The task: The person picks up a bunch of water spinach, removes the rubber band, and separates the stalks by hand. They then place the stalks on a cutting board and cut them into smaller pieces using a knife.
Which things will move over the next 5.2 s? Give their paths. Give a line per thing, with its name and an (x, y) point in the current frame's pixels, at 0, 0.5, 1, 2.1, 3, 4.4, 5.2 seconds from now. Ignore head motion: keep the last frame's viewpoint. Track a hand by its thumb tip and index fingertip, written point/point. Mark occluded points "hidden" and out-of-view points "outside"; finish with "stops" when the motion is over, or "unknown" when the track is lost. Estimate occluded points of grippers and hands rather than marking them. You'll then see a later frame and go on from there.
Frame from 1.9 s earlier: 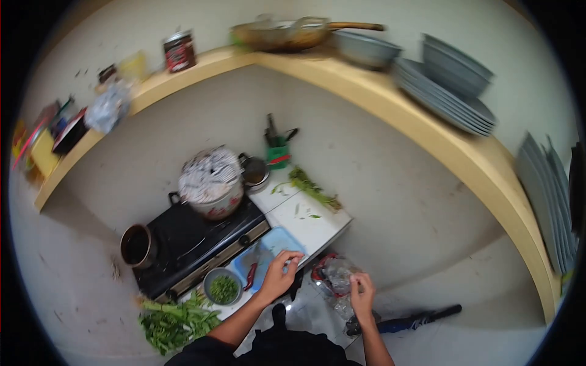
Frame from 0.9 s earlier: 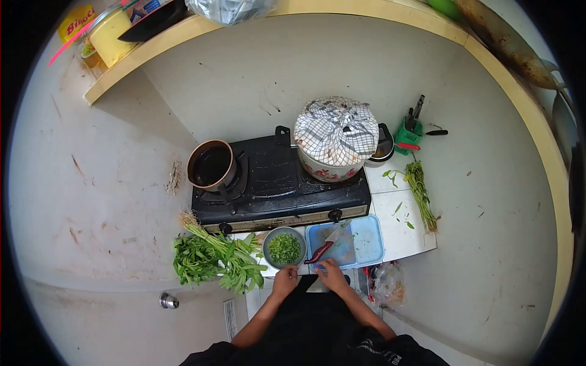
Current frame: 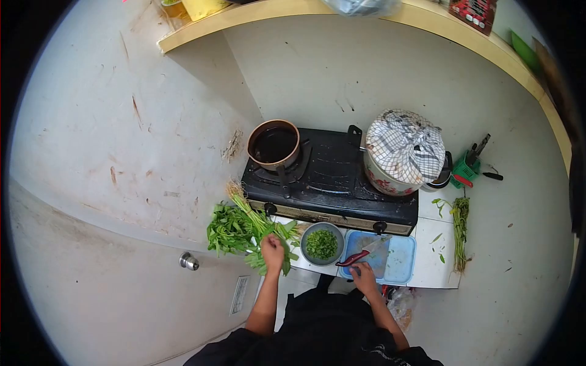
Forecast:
tied bunch of water spinach with pale roots: (256, 227) (259, 223) (257, 221) (279, 186) (479, 245) (448, 248) (448, 248)
leafy bunch of water spinach: (229, 232) (229, 232) (225, 234) (201, 193) (460, 210) (439, 215) (439, 215)
small green leaf scraps: hidden hidden hidden hidden (245, 242) (245, 242) (246, 225)
left hand: (277, 240)/(274, 236) (269, 216)/(257, 228) (263, 217)/(250, 217) (307, 198)/(292, 191) (488, 249)/(475, 235) (331, 235)/(332, 232) (245, 228)/(244, 229)
right hand: (351, 270)/(354, 266) (346, 267)/(350, 265) (347, 267)/(350, 265) (374, 272)/(377, 269) (441, 301)/(441, 299) (385, 261)/(384, 259) (330, 249)/(330, 248)

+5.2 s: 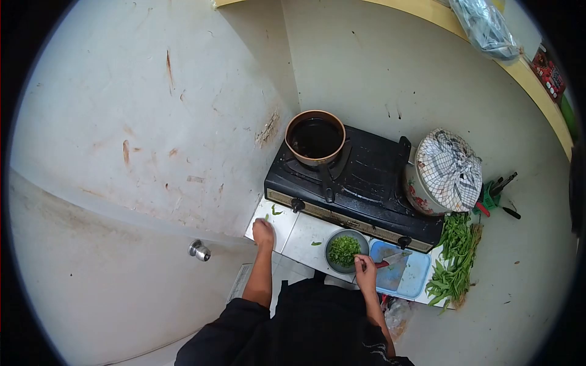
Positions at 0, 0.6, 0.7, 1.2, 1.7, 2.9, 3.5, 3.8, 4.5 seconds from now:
small green leaf scraps: (266, 218) (292, 218) (310, 232) (318, 240) (354, 230) (429, 345) hidden hidden hidden
left hand: (265, 221)/(263, 221) (290, 219)/(289, 220) (306, 236)/(306, 234) (316, 245)/(312, 242) (348, 237)/(345, 234) (427, 342)/(427, 340) (424, 312)/(426, 309) (394, 287)/(396, 280) (402, 295)/(401, 289)
right hand: (357, 258)/(356, 257) (362, 260)/(362, 258) (364, 260)/(363, 257) (369, 264)/(369, 262) (389, 274)/(389, 271) (409, 335)/(410, 334) (421, 320)/(421, 319) (445, 298)/(445, 297) (462, 265)/(469, 263)

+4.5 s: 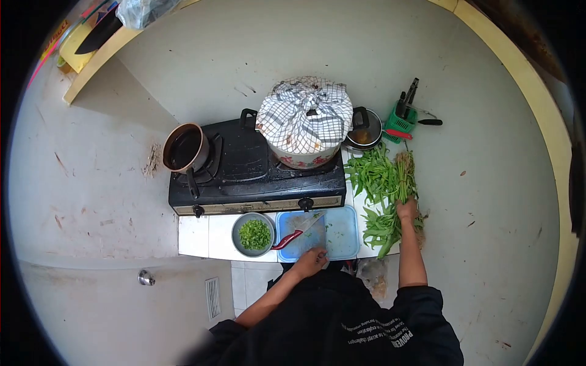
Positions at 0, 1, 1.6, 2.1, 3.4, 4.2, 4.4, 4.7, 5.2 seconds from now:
tied bunch of water spinach with pale roots: (397, 203) (388, 206) (408, 195) (374, 219) (358, 222) (368, 225) (369, 224) (365, 227) (361, 231)
left hand: (327, 258)/(325, 252) (321, 254)/(320, 247) (318, 253)/(318, 247) (338, 230)/(338, 224) (354, 223)/(351, 222) (352, 245)/(347, 245) (348, 249)/(342, 248) (352, 239)/(350, 238) (351, 238)/(351, 240)
right hand: (399, 201)/(409, 196) (384, 213)/(397, 204) (411, 186)/(416, 181) (383, 211)/(380, 204) (364, 219)/(361, 211) (381, 211)/(373, 206) (379, 213)/(372, 209) (371, 216)/(367, 211) (370, 221)/(363, 223)

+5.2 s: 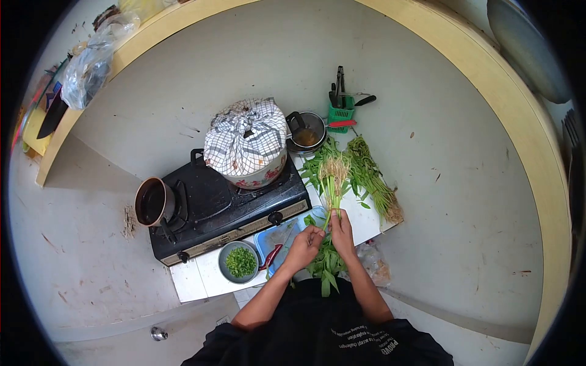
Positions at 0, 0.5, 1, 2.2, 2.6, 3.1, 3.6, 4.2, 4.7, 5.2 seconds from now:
tied bunch of water spinach with pale roots: (331, 224) (343, 227) (352, 233) (339, 223) (335, 222) (335, 220) (342, 220) (344, 220) (332, 217) (328, 219)
thin water spinach stalk: hidden hidden (260, 249) (266, 234) stops
water spinach stalk with roots: hidden hidden hidden hidden hidden hidden hidden (303, 240) (289, 238) (278, 235)
left hand: (322, 234)/(323, 235) (326, 255)/(324, 256) (288, 230)/(285, 229) (332, 237)/(328, 235) (331, 235)/(325, 232) (328, 230)/(325, 224) (326, 236)/(324, 236) (309, 240)/(310, 246) (310, 229)/(306, 227) (319, 215)/(318, 213)
right hand: (334, 212)/(329, 216) (351, 205)/(343, 212) (363, 210)/(353, 213) (346, 216)/(332, 215) (341, 215)/(327, 214) (342, 214)/(334, 211) (352, 209)/(341, 207) (351, 207)/(343, 206) (339, 207)/(335, 207) (334, 211)/(331, 212)

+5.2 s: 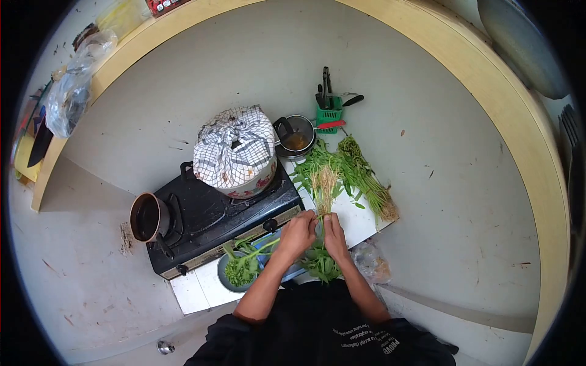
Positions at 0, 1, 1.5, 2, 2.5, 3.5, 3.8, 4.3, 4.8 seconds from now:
tied bunch of water spinach with pale roots: (322, 224) (314, 230) (311, 234) (309, 232) (309, 237) (377, 182) (369, 183) stops
red-handled knife: (270, 260) (270, 260) (270, 260) (270, 260) (270, 260) (270, 260) (270, 260) (270, 260) (259, 250)
water spinach stalk with roots: (273, 244) (247, 232) (256, 240) (277, 252) (273, 250) (234, 262) (256, 257) (242, 274) (234, 287)
left hand: (313, 222)/(312, 219) (289, 233)/(295, 236) (295, 240)/(294, 247) (296, 232)/(289, 240) (300, 235)/(298, 247) (264, 237)/(266, 237) (284, 243)/(284, 241) (265, 256)/(264, 251) (255, 264)/(253, 261)
right hand: (327, 216)/(325, 217) (314, 233)/(314, 229) (312, 234)/(309, 229) (313, 224)/(309, 226) (312, 226)/(302, 231) (365, 176)/(369, 168) (357, 200)/(362, 185) (288, 245)/(287, 239) (268, 256)/(281, 255)

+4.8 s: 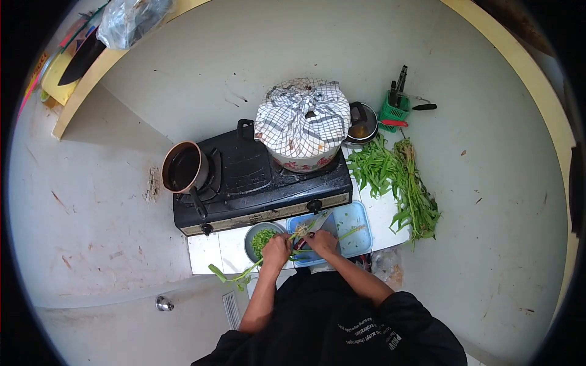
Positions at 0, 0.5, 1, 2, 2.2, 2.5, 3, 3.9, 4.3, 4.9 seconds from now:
red-handled knife: (311, 231) (317, 226) (322, 224) (352, 218) (371, 217) (393, 223) (415, 234) (370, 235) (365, 232) (361, 235)
thin water spinach stalk: (304, 252) (304, 252) (304, 252) (304, 252) (304, 252) (300, 240) (300, 235) (286, 245) stops
water spinach stalk with roots: (261, 260) (263, 255) (269, 250) (259, 248) (261, 247) (291, 245) (300, 246) (289, 246) stops
left hand: (290, 241)/(289, 239) (296, 240)/(294, 234) (302, 249)/(296, 246) (290, 245)/(284, 237) (291, 239)/(285, 228) (322, 244)/(324, 236) (333, 251)/(335, 246) (322, 237)/(321, 235) (323, 235)/(322, 233) (319, 238)/(319, 235)
right hand: (303, 237)/(315, 239) (311, 227)/(315, 235) (312, 229)/(315, 235) (342, 221)/(347, 226) (360, 220)/(364, 223) (378, 226)/(381, 230) (395, 238)/(397, 243) (358, 248)/(361, 247) (354, 246)/(357, 243) (352, 249)/(355, 246)

